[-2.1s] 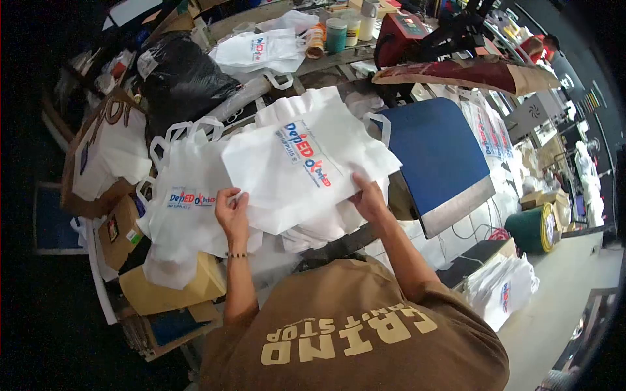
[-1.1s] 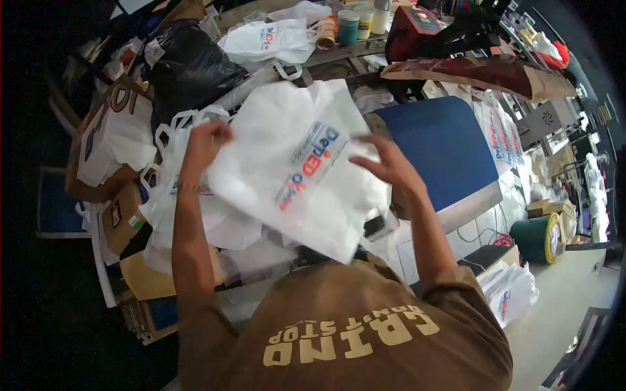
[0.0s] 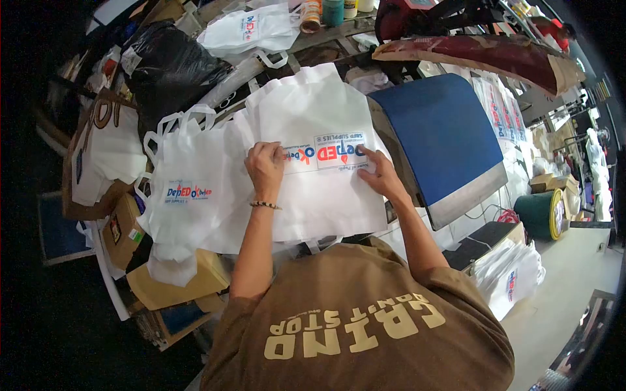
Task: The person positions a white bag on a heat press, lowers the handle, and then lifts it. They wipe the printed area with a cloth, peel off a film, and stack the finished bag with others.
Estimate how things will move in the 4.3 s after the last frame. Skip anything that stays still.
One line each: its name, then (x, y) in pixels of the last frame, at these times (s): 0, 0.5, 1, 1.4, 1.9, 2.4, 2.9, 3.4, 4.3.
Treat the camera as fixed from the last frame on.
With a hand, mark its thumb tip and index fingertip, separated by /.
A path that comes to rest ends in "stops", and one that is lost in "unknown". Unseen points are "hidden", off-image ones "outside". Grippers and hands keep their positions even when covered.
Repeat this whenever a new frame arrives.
white printed tote bag: (321, 164) (321, 165) (324, 166) (326, 165) (332, 155) (441, 164) (435, 158) (443, 157) (443, 157)
white printed tote bag: (188, 195) (188, 195) (188, 195) (188, 195) (188, 195) (188, 195) (181, 201) (221, 148) (317, 176)
translucent transfer film: (323, 153) (328, 154) (337, 166) (348, 175) (337, 250) (262, 264) hidden hidden hidden
left hand: (283, 149)/(278, 142) (310, 178)/(312, 174) (330, 197)/(334, 195) (340, 207)/(345, 205) (287, 250)/(285, 249) (257, 289)/(256, 287) (216, 195)/(209, 192) (214, 203)/(219, 187) (274, 161)/(268, 155)
right hand: (361, 172)/(360, 146) (360, 172)/(364, 143) (362, 173)/(364, 143) (362, 171)/(371, 136) (375, 170)/(377, 125) (483, 161)/(474, 131) (447, 141)/(441, 114) (336, 155)/(322, 156) (357, 184)/(365, 148)

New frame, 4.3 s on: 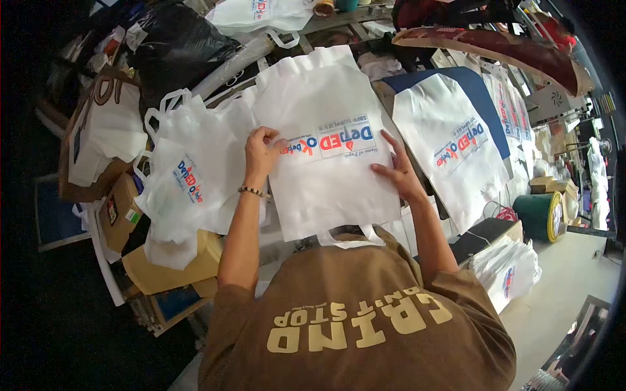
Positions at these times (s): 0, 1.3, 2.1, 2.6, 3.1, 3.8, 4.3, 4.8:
white printed tote bag: (331, 156) (332, 149) (334, 151) (334, 150) (335, 151) (367, 140) (454, 150) (452, 147)
translucent transfer film: (328, 140) (341, 153) (336, 140) (353, 142) (346, 140) (257, 122) (272, 257) hidden
left hand: (285, 139)/(278, 133) (338, 190)/(339, 192) (365, 160)/(364, 145) (353, 137)/(350, 138) (330, 122)/(328, 124) (218, 116)/(219, 116) (258, 281)/(261, 280) (233, 176)/(227, 172)
right hand: (372, 167)/(380, 132) (371, 167)/(378, 135) (374, 165)/(375, 135) (377, 167)/(377, 135) (378, 167)/(377, 135) (419, 159)/(418, 115) (495, 144)/(492, 138) (419, 120)/(416, 111)

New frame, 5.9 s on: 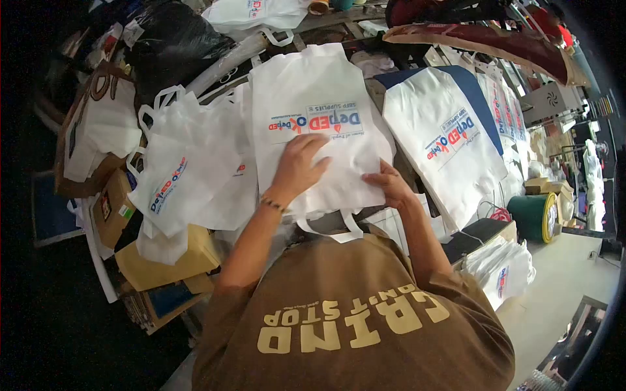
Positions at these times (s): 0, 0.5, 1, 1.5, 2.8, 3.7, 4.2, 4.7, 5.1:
white printed tote bag: (445, 145) (445, 145) (445, 145) (445, 145) (442, 142) (571, 246) (520, 248) (336, 131) (324, 134)
white printed tote bag: (318, 139) (332, 133) (331, 134) (330, 136) (318, 146) (501, 162) (469, 141) stops
left hand: (327, 157)/(327, 139) (362, 144)/(357, 137) (333, 115)/(331, 117) (318, 100)/(315, 101) (261, 134)/(254, 134) (481, 127)/(479, 120) (390, 141)/(377, 124) (210, 193)/(200, 178) (162, 174)/(164, 165)
right hand: (364, 174)/(361, 155) (366, 173)/(359, 153) (360, 169)/(358, 155) (361, 168)/(361, 154) (474, 147)/(492, 136) (574, 288)/(585, 274) (544, 278)/(549, 261) (449, 128)/(452, 96) (376, 140)/(376, 126)

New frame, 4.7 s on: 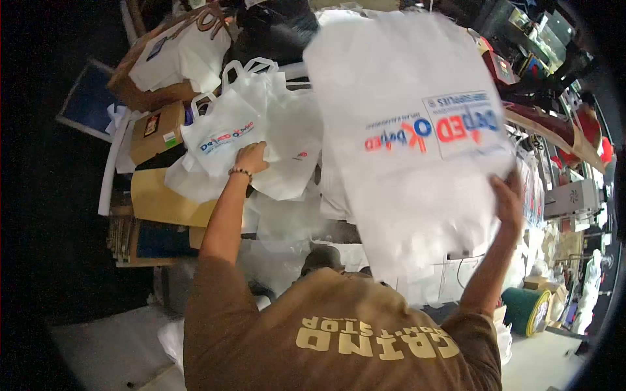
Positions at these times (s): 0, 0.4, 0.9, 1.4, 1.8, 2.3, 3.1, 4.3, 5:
white printed tote bag: (416, 147) (389, 155) (400, 170) (414, 191) (414, 191) hidden hidden hidden hidden
white printed tote bag: (225, 137) (228, 134) (408, 135) (386, 134) (381, 132) (385, 166) (386, 169) (386, 169) (389, 161)
translucent transfer film: hidden hidden (429, 115) (391, 130) (385, 120) (389, 153) (394, 156) (401, 172) (425, 221)
left hand: (266, 162)/(263, 145) (236, 120)/(241, 115) (301, 118)/(317, 123) (306, 110)/(312, 115) (311, 89)/(318, 86) (353, 151)/(344, 130) (369, 160)/(373, 158) (392, 197)/(395, 197) (389, 233)/(391, 232)
right hand: (491, 173)/(498, 154) (428, 176)/(430, 166) (450, 140)/(429, 136) (489, 136)/(444, 110) (490, 158)/(445, 137) (431, 212)/(434, 195) (417, 190)/(421, 173) (416, 192)/(419, 176) (424, 184)/(429, 168)

